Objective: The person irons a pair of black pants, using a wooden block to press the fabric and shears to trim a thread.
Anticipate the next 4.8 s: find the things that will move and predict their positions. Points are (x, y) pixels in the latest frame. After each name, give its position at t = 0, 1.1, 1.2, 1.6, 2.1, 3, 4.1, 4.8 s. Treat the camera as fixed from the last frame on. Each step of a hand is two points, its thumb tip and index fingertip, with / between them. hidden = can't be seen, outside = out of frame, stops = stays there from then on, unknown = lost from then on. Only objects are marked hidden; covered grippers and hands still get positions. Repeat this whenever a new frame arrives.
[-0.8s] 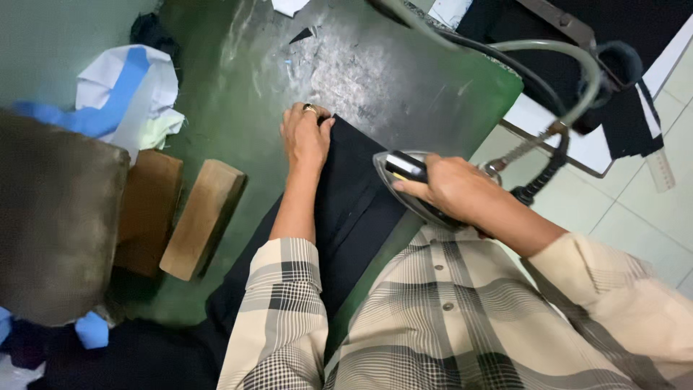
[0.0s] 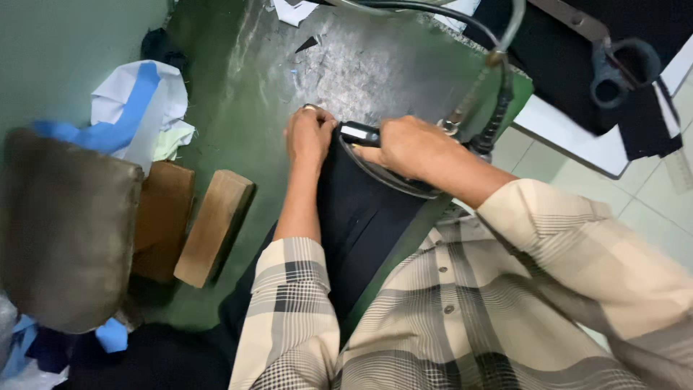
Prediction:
steam iron: (390, 160) (420, 182) (430, 181) (429, 177) (410, 171) (471, 202) (351, 256) (324, 284)
light wooden block: (214, 227) (214, 227) (214, 227) (214, 227) (214, 227) (345, 145) (243, 242) (243, 242)
left hand: (333, 123)/(328, 124) (287, 123)/(277, 115) (292, 144)/(282, 137) (371, 195)/(349, 173) (311, 182)/(297, 166) (348, 148)/(366, 140) (341, 290)/(313, 291) (290, 333)/(269, 317)
right hand: (352, 155)/(386, 151) (377, 179)/(403, 168) (389, 181)/(415, 168) (387, 167)/(416, 158) (369, 165)/(403, 152) (449, 209)/(472, 191) (348, 285)/(357, 248) (328, 314)/(325, 282)

